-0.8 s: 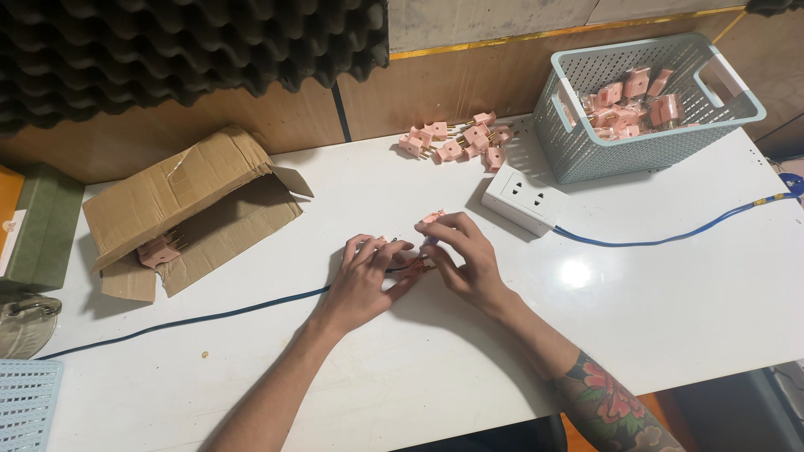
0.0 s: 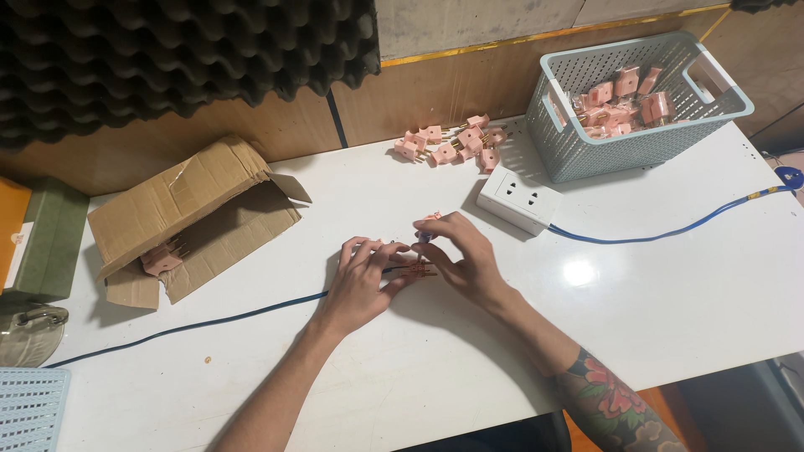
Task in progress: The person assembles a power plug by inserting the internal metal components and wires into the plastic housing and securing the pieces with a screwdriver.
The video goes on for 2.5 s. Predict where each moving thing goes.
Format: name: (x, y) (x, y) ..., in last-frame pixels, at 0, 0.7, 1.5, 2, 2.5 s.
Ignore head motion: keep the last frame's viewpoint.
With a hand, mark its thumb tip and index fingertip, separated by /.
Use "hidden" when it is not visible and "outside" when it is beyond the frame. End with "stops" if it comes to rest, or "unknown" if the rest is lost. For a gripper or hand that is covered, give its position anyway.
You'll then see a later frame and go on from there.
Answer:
clear-handled tester screwdriver: (423, 241) (445, 208) stops
left hand: (408, 279)/(404, 251) (410, 272)/(412, 265) (407, 267)/(404, 260) (404, 257)/(401, 259) (420, 274)/(420, 251)
right hand: (418, 246)/(414, 224) (460, 225)/(457, 207) (423, 273)/(425, 261) (426, 268)/(427, 260) (429, 265)/(429, 260)

